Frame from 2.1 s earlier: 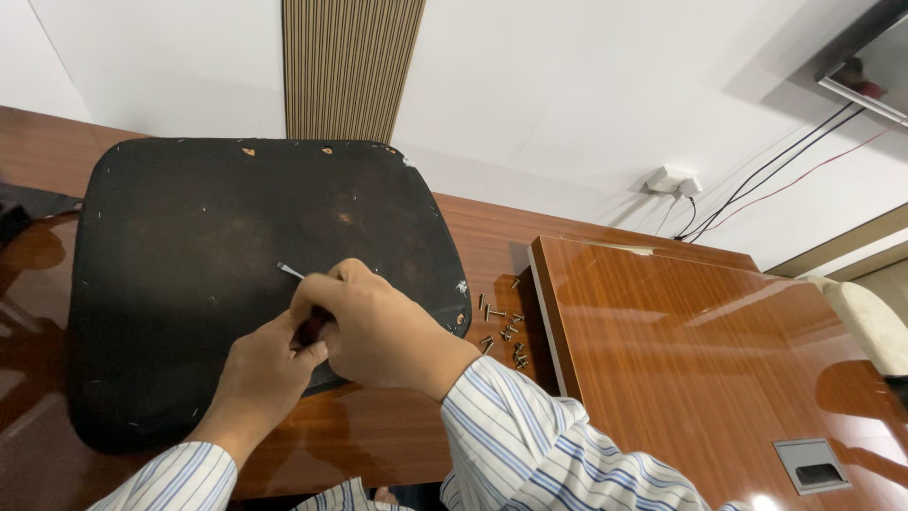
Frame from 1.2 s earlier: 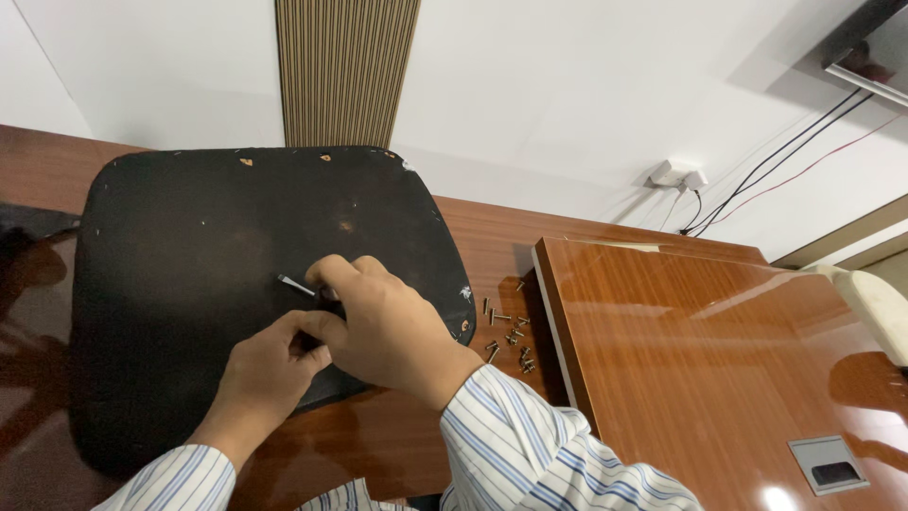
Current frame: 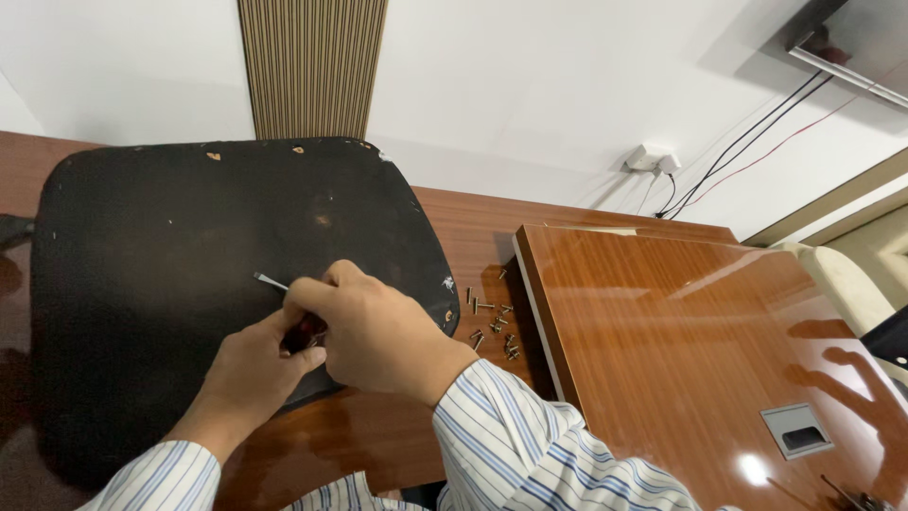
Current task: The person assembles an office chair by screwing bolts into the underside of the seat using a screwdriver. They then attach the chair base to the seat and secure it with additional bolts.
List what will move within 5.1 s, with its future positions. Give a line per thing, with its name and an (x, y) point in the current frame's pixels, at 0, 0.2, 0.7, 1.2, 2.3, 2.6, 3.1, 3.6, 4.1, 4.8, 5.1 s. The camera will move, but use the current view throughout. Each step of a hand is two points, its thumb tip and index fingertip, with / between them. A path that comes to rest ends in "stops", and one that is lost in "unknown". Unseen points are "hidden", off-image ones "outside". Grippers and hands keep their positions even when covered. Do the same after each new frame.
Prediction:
red and black handled screwdriver: (301, 334) (302, 314) (286, 321) (278, 317) (284, 306) (291, 311) (288, 315) (290, 306) (280, 322) (283, 328) (289, 318)
left hand: (326, 347)/(319, 349) (318, 339)/(309, 353) (300, 331)/(299, 346) (298, 330)/(293, 350) (308, 337)/(303, 346) (300, 336)/(301, 328) (304, 343)/(301, 332) (309, 341)/(300, 333) (313, 341)/(299, 355) (306, 336)/(304, 331) (304, 334)/(299, 331)
right hand: (308, 341)/(285, 311) (306, 328)/(315, 296) (278, 311)/(298, 294) (266, 312)/(245, 283) (274, 319)/(291, 286) (282, 320)/(269, 279) (275, 314)/(275, 282) (281, 301)/(283, 260) (269, 322)/(285, 286) (286, 312)/(302, 294) (280, 304)/(306, 276)

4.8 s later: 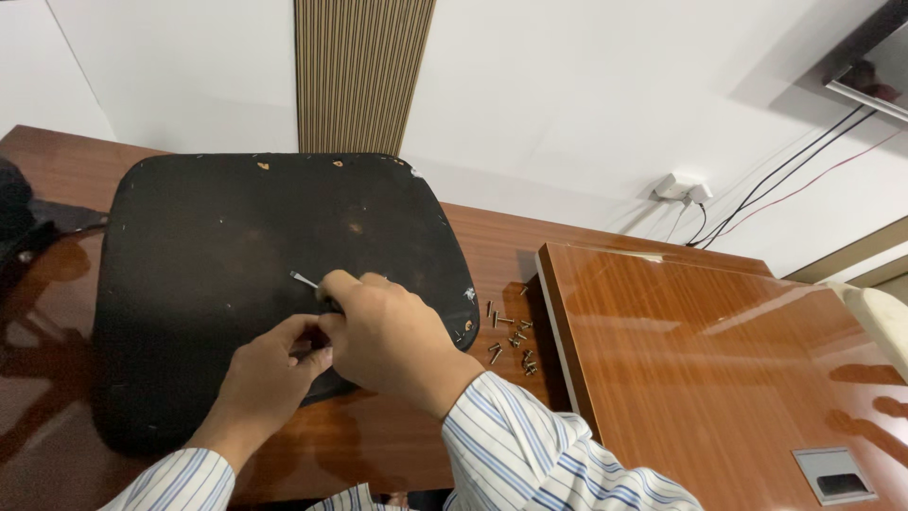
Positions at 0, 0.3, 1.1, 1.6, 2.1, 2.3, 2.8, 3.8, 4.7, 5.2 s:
red and black handled screwdriver: (312, 336) (318, 326) (317, 326) (316, 330) (319, 334) (322, 333) (319, 336) (344, 336) (326, 343) (320, 352)
left hand: (332, 345)/(331, 341) (331, 343)/(326, 340) (340, 343)/(331, 348) (347, 356)/(330, 360) (340, 362)/(333, 359) (337, 356)/(331, 358) (339, 359)/(331, 358) (347, 352)/(344, 340) (345, 355)/(336, 351) (349, 361)/(336, 368)
right hand: (317, 320)/(333, 304) (312, 312)/(338, 287) (329, 317)/(313, 292) (305, 326)/(337, 308) (317, 331)/(338, 319) (330, 332)/(312, 323) (316, 337)/(313, 316) (349, 343)/(344, 325) (332, 320)/(360, 318) (330, 338)/(351, 331)

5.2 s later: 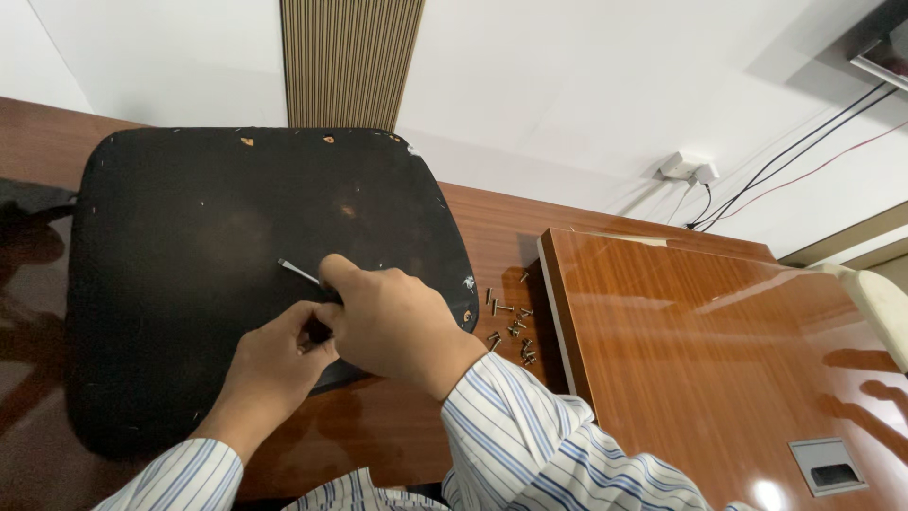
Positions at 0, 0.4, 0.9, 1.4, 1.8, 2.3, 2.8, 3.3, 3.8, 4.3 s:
red and black handled screwdriver: (315, 329) (313, 339) (318, 336) (328, 316) (316, 337) (308, 341) (333, 329) (350, 327) (312, 318) (292, 338)
left hand: (344, 338)/(331, 345) (345, 343)/(335, 347) (332, 349)/(327, 346) (331, 340)/(329, 329) (326, 348)/(331, 337) (328, 345)/(323, 340) (302, 391)/(287, 355) (298, 373)/(277, 332) (314, 339)/(304, 364) (313, 339)/(301, 340)
right hand: (325, 316)/(346, 309) (328, 321)/(359, 304) (327, 316)/(362, 296) (289, 324)/(292, 267) (314, 339)/(295, 312) (346, 337)/(310, 325) (351, 330)/(321, 325) (361, 338)/(335, 337) (270, 326)/(325, 321) (293, 332)/(281, 319)

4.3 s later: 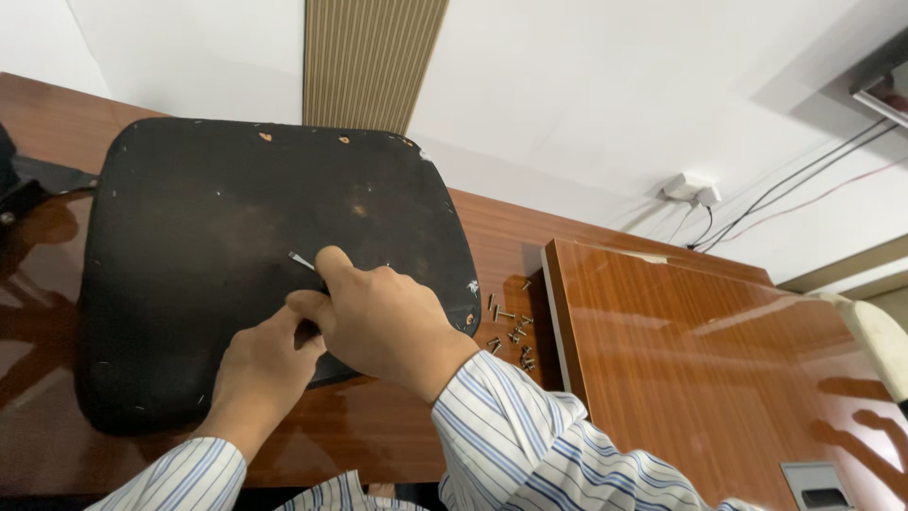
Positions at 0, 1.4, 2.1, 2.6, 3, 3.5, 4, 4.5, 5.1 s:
red and black handled screwdriver: (306, 331) (314, 347) (303, 349) (311, 323) (309, 318) (309, 322) (320, 317) (308, 333) (320, 321)
left hand: (325, 333)/(313, 334) (338, 348)/(325, 368) (325, 351)/(312, 378) (317, 328)/(319, 345) (326, 317)/(321, 325) (315, 324)/(319, 340) (343, 325)/(343, 329) (333, 328)/(324, 349) (341, 329)/(338, 335)
right hand: (311, 324)/(300, 310) (318, 342)/(312, 327) (295, 363)/(269, 340) (326, 342)/(297, 307) (306, 324)/(287, 306) (293, 337)/(299, 313) (334, 327)/(314, 305) (305, 334)/(314, 328) (331, 314)/(333, 313)

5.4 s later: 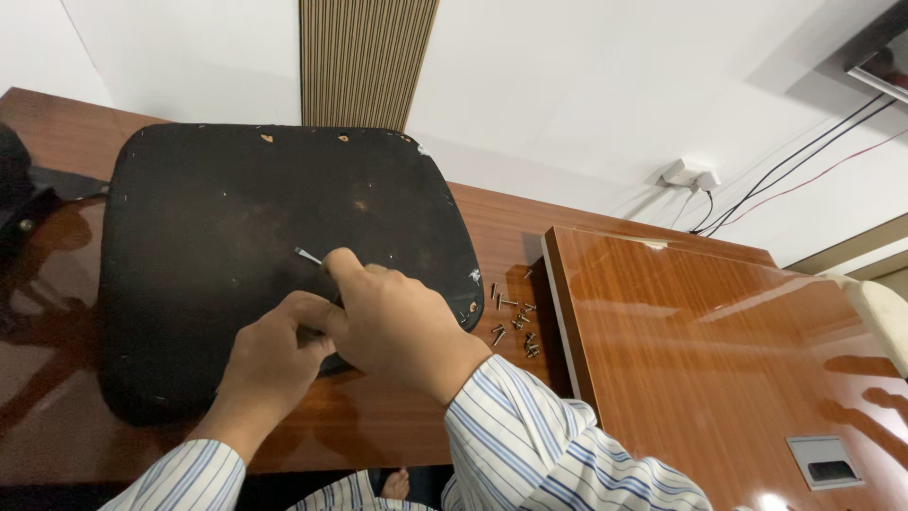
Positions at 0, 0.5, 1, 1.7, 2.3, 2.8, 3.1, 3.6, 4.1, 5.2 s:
red and black handled screwdriver: (308, 334) (319, 313) (318, 334) (332, 318) (322, 316) (308, 325) (313, 328) (315, 317) (327, 307) (437, 318)
left hand: (333, 331)/(333, 323) (330, 321)/(326, 334) (339, 333)/(327, 357) (352, 355)/(342, 362) (339, 347)/(334, 355) (333, 338)/(325, 349) (332, 342)/(332, 346) (336, 331)/(330, 335) (330, 334)/(310, 310) (366, 394)/(340, 338)
right hand: (312, 308)/(351, 303) (296, 334)/(308, 303) (325, 347)/(309, 328) (324, 341)/(341, 324) (298, 338)/(310, 283) (294, 339)/(299, 319) (318, 323)/(323, 313) (313, 310)/(330, 295) (333, 308)/(328, 293) (461, 342)/(473, 326)

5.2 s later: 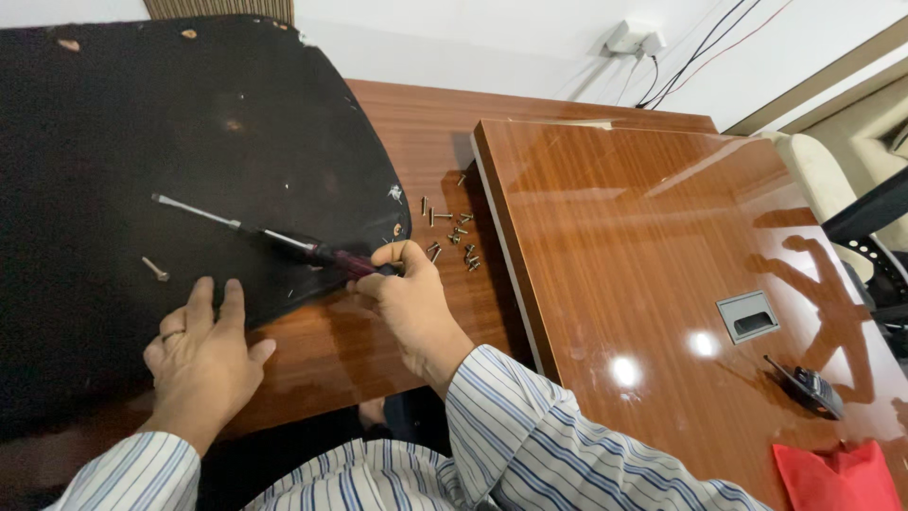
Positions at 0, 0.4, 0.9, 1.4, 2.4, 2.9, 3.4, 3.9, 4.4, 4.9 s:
black chair seat: (149, 202) (149, 202) (149, 202) (149, 202) (149, 202) (134, 186) (105, 199) (78, 215) (50, 223) (50, 223)
red and black handled screwdriver: (329, 257) (300, 262) (400, 276) (470, 260) (434, 261) (440, 243) (416, 217) (405, 262) (379, 252) (384, 250)
black handled flathead screwdriver: (244, 227) (244, 227) (244, 227) (244, 227) (391, 257) (420, 256) (399, 232) (387, 284) (375, 270) (367, 270)
metal bolt: (155, 268) (147, 259) (324, 286) hidden hidden hidden hidden hidden hidden hidden
left hand: (271, 345)/(229, 288) (180, 300)/(149, 270) (318, 298)/(307, 290) (383, 308)/(370, 279) (374, 334)/(409, 299) (273, 342)/(259, 270) (147, 370)/(107, 305) (38, 406)/outside (38, 420)/outside (48, 423)/outside
right hand: (361, 281)/(375, 260) (365, 285)/(348, 286) (367, 295)/(376, 295) (433, 271)/(448, 269) (409, 272)/(412, 275) (416, 275)/(424, 262) (384, 253)/(388, 241) (376, 300)/(387, 287) (371, 289)/(386, 271) (375, 284)/(394, 265)

